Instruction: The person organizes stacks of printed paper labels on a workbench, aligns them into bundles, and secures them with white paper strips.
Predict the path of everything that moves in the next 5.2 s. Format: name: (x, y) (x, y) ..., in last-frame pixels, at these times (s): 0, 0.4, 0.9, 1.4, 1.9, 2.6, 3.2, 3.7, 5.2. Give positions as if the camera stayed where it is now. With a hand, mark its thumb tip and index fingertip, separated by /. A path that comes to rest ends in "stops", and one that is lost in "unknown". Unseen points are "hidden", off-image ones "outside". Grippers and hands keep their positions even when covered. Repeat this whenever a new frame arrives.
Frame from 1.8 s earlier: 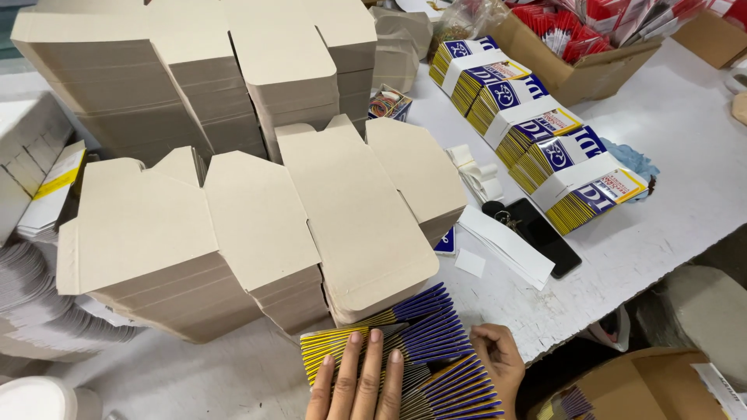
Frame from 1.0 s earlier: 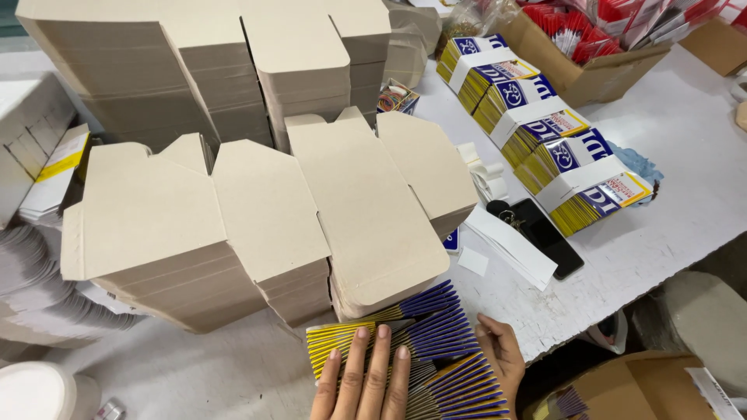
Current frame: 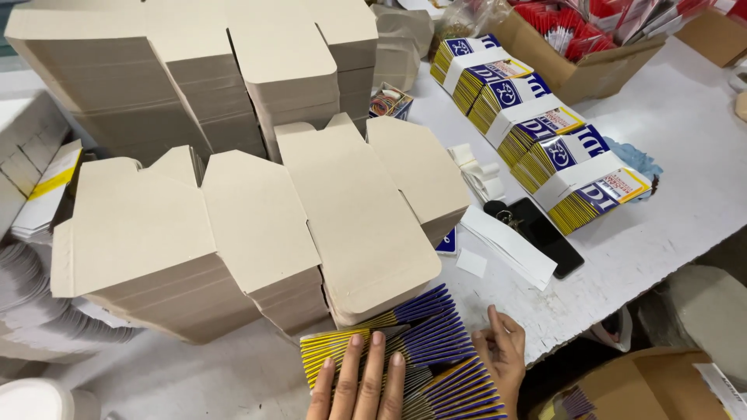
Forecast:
left hand: (392, 385)/(393, 353) (393, 385)/(392, 349) (392, 384)/(394, 350) (392, 383)/(396, 349) (402, 408)/(399, 350) outside/(407, 349) outside/(407, 348) outside/(406, 350) (398, 418)/(401, 359)
right hand: (476, 333)/(489, 307) (476, 331)/(497, 302) (477, 331)/(489, 304) (478, 330)/(491, 304) (484, 336)/(491, 303) outside/(543, 409) outside/(523, 394) outside/(525, 405) outside/(465, 332)

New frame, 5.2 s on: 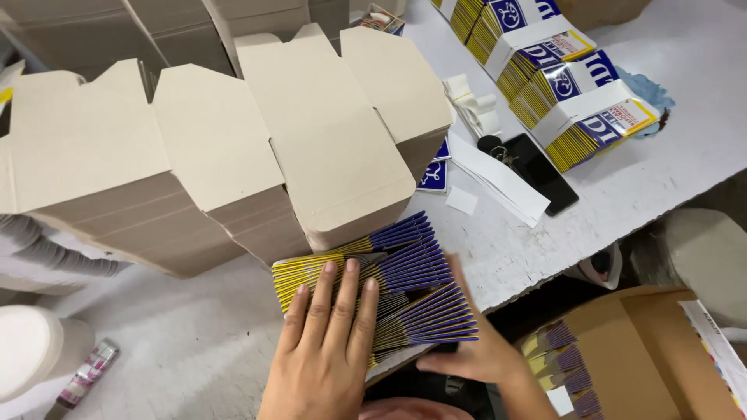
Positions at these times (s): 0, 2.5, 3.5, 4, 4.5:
stack of blue and yellow printed cartons: (378, 292) hidden hidden hidden (219, 389)
long white paper strip: (500, 181) (493, 186) (491, 177) (604, 148) (481, 55)
right hand: (420, 359)/(440, 266) (514, 192)/(529, 176) (510, 191)/(512, 188) outside outside

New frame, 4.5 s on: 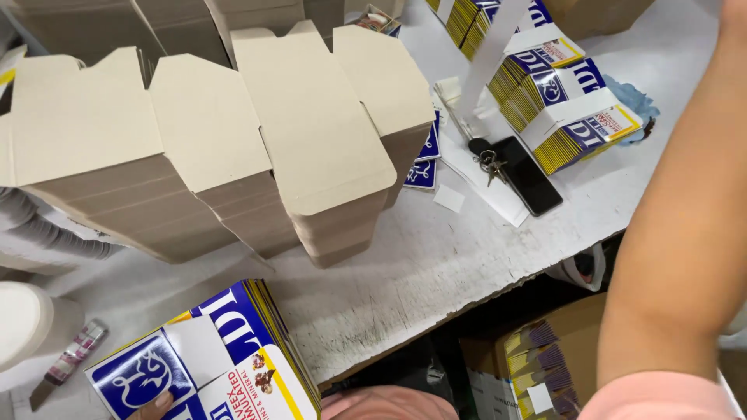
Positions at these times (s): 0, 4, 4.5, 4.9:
stack of blue and yellow printed cartons: (210, 359) hidden hidden (255, 352)
long white paper strip: (490, 56) (447, 218) (459, 223) (441, 195)
right hand: (688, 3)/outside (460, 157)/(476, 128) (443, 257)/(456, 229) (429, 309)/(391, 277)

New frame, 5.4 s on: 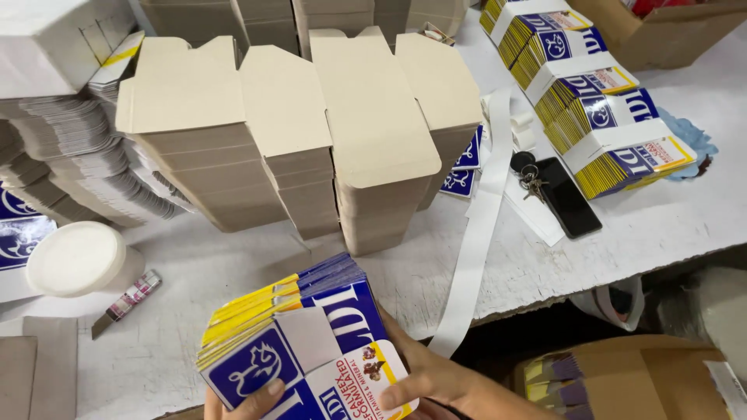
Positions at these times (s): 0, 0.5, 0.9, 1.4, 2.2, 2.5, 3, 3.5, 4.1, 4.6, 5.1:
stack of blue and yellow printed cartons: (306, 348) (366, 325) (372, 272) (392, 258) (385, 264) (390, 263) (400, 287) (448, 332) (526, 244) (525, 237) (526, 229)
left hand: (279, 383)/(256, 317) (301, 377)/(226, 279) (342, 330)/(303, 244) (354, 316)/(297, 239) (347, 326)/(311, 261) (348, 317)/(291, 248) (342, 316)/(323, 262) (375, 367)/(365, 294) (478, 273)/(463, 259) (477, 266)/(458, 263) (490, 257)/(469, 206)
right hand: (388, 402)/(356, 311) (429, 362)/(419, 257) (425, 310)/(383, 220) (426, 299)/(424, 232) (427, 297)/(444, 208) (430, 298)/(443, 197) (448, 306)/(446, 223) (503, 339)/(498, 249) (580, 227)/(556, 210) (572, 221)/(548, 211) (563, 212)/(541, 205)

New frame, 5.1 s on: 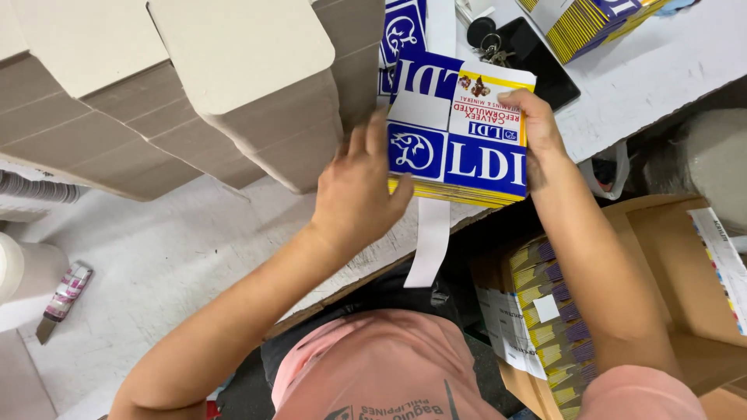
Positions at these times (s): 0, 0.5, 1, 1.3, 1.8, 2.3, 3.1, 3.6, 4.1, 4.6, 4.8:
stack of blue and yellow printed cartons: (460, 128) (458, 132) (458, 133) (457, 133) (457, 134) (451, 128) (453, 116) (451, 121) (441, 118) (433, 120) (438, 115)
long white paper strip: (431, 239) (431, 239) (431, 239) (431, 239) (441, 252) (462, 153) (455, 127) (452, 119) (436, 34) (432, 23) (435, 18)
left hand: (412, 174)/(381, 112) (458, 163)/(459, 110) (458, 160)/(457, 114) (460, 161)/(456, 114) (460, 162)/(456, 113) (435, 152)/(449, 113) (464, 171)/(440, 91) (460, 171)/(460, 115) (454, 171)/(452, 113) (451, 169)/(446, 114) (451, 166)/(446, 109)
right hand: (505, 97)/(482, 93) (504, 98)/(482, 90) (501, 93)/(478, 90) (516, 97)/(539, 74) (461, 255)/(450, 245) (469, 152)/(474, 139) (459, 137)/(482, 111) (480, 11)/(481, 1) (431, 29)/(445, 25) (435, 32)/(447, 34) (438, 22)/(446, 29)

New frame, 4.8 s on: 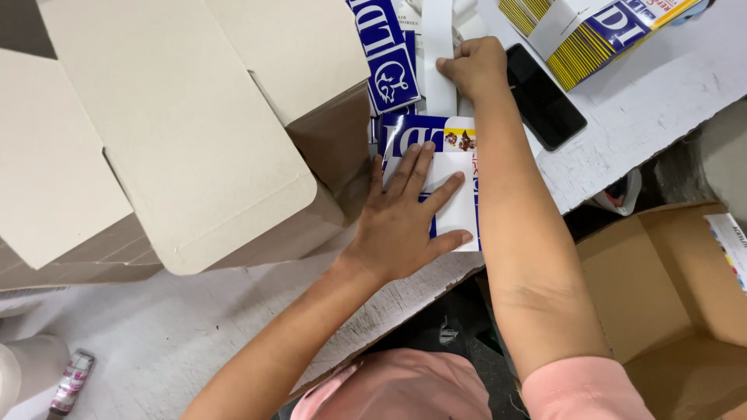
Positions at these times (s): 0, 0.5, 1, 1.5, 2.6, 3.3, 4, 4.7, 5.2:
stack of blue and yellow printed cartons: (448, 183) (447, 187) (455, 197) (456, 200) (456, 201) (462, 194) (458, 193) (453, 191) (447, 191)
long white paper strip: (438, 76) (443, 77) (471, 142) (461, 185) (458, 196) (469, 189) (463, 202) (457, 183) (452, 184)
folded bundle of white tape: (467, 19) (467, 19) (467, 19) (467, 19) (467, 19) (467, 19) (467, 19) (467, 19) (448, 16)
left hand: (467, 238)/(457, 176) (466, 239)/(459, 179) (469, 247)/(454, 173) (459, 254)/(462, 244) (454, 270)/(459, 264) (461, 256)/(468, 246) (450, 269)/(470, 252) (453, 274)/(481, 249) (470, 266)/(465, 251)
right hand: (439, 63)/(447, 69) (442, 50)/(447, 59) (493, 159)/(492, 145) (511, 194)/(492, 187) (471, 133)/(483, 93) (464, 252)/(510, 191) (496, 229)/(526, 180) (484, 44)/(498, 17) (450, 22)/(477, 9)

